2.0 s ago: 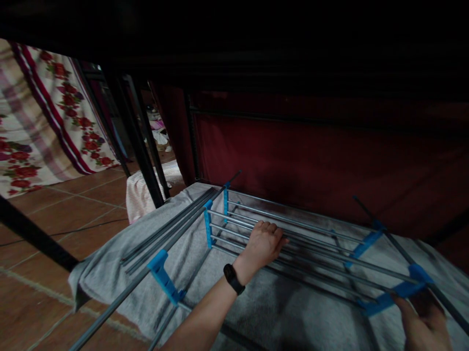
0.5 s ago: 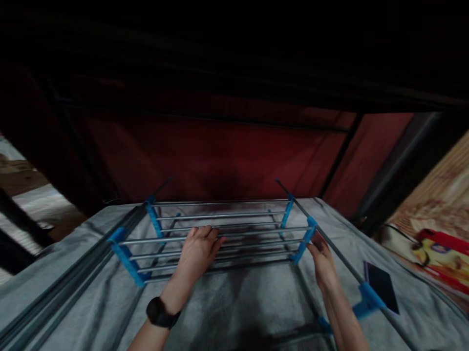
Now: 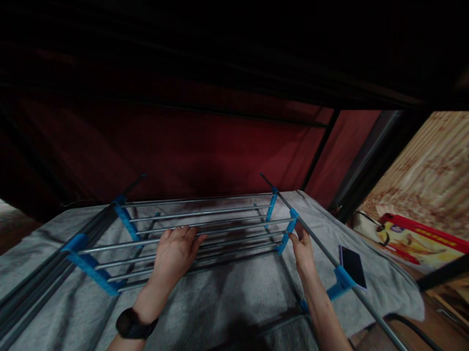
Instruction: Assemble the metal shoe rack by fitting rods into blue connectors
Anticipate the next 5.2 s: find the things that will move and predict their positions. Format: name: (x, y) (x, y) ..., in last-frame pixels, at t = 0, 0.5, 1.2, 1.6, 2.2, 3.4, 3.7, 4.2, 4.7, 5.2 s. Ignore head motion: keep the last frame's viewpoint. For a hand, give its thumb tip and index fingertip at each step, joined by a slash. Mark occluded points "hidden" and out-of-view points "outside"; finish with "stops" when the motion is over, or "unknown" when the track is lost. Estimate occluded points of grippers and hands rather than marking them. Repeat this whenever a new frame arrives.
silver metal rod: (207, 232) (202, 235) (204, 237) (207, 236) (207, 234) (208, 235) (208, 239) (201, 237) (198, 247) (214, 278)
left hand: (203, 235)/(197, 237) (205, 236)/(197, 238) (207, 242)/(198, 242) (206, 241)/(198, 241) (206, 240)/(198, 240) (199, 241)/(184, 241) (198, 245)/(183, 247) (195, 244)/(179, 245) (183, 253)/(167, 258) (191, 286)/(187, 288)
right hand: (290, 231)/(292, 219) (290, 233)/(293, 223) (282, 235)/(283, 231) (285, 228)/(285, 221) (288, 222)/(287, 221) (288, 222)/(288, 222) (287, 222)/(287, 222) (285, 221)/(287, 222) (288, 225)/(292, 225) (299, 248)/(304, 251)

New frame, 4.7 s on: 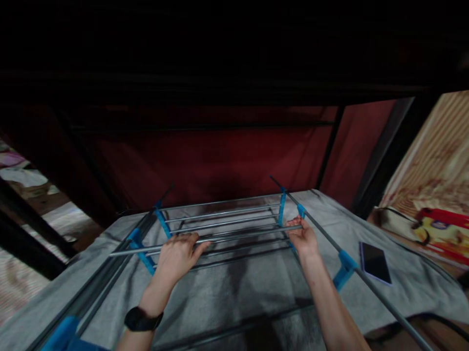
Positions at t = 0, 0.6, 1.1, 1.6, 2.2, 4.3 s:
silver metal rod: (218, 239) (233, 265) (239, 269) (246, 275) (235, 277) (224, 242)
left hand: (207, 242)/(196, 247) (215, 270)/(212, 273) (211, 278)/(208, 278) (217, 287)/(215, 287) (224, 282)/(216, 287) (210, 246)/(197, 248)
right hand: (297, 220)/(301, 220) (309, 241)/(314, 243) (308, 238)/(311, 242) (325, 245)/(313, 247) (327, 247)/(318, 251) unknown

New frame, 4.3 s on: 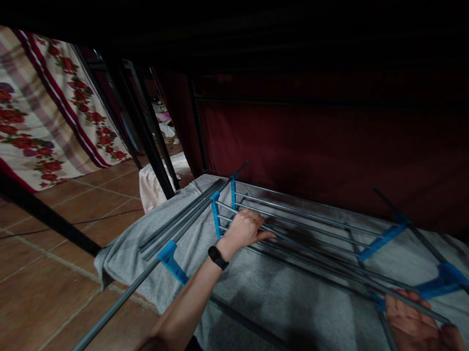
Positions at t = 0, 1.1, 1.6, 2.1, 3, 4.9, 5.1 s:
silver metal rod: (290, 241) (292, 235) (294, 234) (297, 236) (305, 238) (297, 225) (298, 225)
left hand: (275, 236)/(259, 229) (272, 228)/(257, 224) (236, 202)/(234, 195) (210, 201)/(210, 201) (244, 199)/(244, 191) (423, 270)/(417, 273) (425, 271)/(420, 275)

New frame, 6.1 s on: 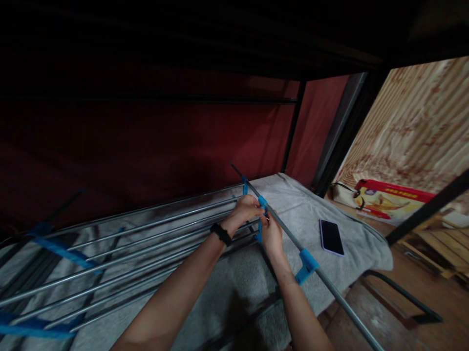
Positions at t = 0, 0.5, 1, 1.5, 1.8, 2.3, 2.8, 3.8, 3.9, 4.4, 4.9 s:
silver metal rod: (176, 238) (176, 238) (175, 242) (174, 243) (173, 245) (171, 243) (160, 248) (158, 251) stops
left hand: (262, 213)/(259, 214) (262, 212)/(258, 216) (251, 215)/(248, 211) (239, 218)/(234, 223) (239, 218)/(235, 224) (220, 230)/(217, 229) (147, 257)/(143, 249) (122, 262)/(110, 276) (121, 261)/(111, 275) (128, 257)/(126, 269) (130, 256)/(125, 269)
right hand: (262, 214)/(260, 209) (262, 215)/(260, 207) (261, 216)/(262, 206) (261, 215)/(263, 205) (261, 216)/(262, 206) (261, 216)/(264, 206) (260, 218)/(261, 214) (258, 224)/(263, 214) (258, 224)/(264, 214) (258, 224)/(264, 211) (259, 227)/(269, 210)

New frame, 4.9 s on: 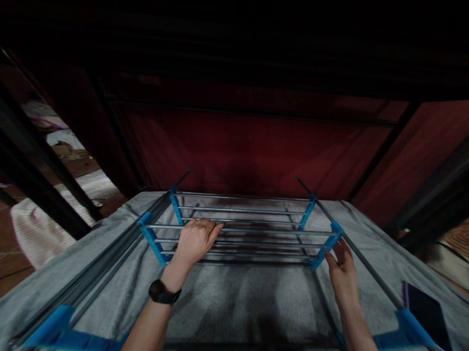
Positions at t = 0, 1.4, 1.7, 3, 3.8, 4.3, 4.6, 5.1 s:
left hand: (222, 225)/(213, 233) (232, 233)/(222, 235) (232, 234)/(222, 235) (234, 228)/(226, 230) (235, 228)/(227, 230) (223, 229)/(212, 231) (223, 228)/(214, 231) (225, 234)/(216, 233)

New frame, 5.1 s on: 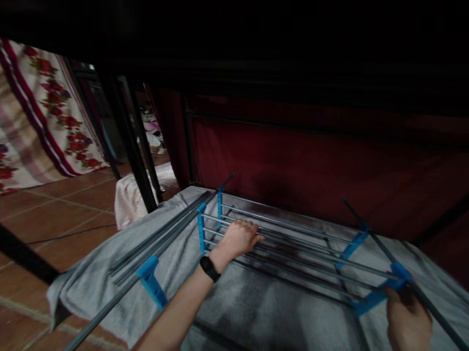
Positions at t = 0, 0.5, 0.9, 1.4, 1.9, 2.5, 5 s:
left hand: (263, 239)/(254, 235) (264, 242)/(254, 236) (262, 238)/(253, 235) (262, 239)/(254, 234) (264, 234)/(260, 228) (271, 235)/(262, 234) (278, 240)/(265, 239)
right hand: (386, 284)/(390, 276) (387, 284)/(390, 280) (384, 285)/(389, 279) (382, 286)/(387, 279) (383, 298)/(390, 281) (311, 325)/(305, 303) unknown

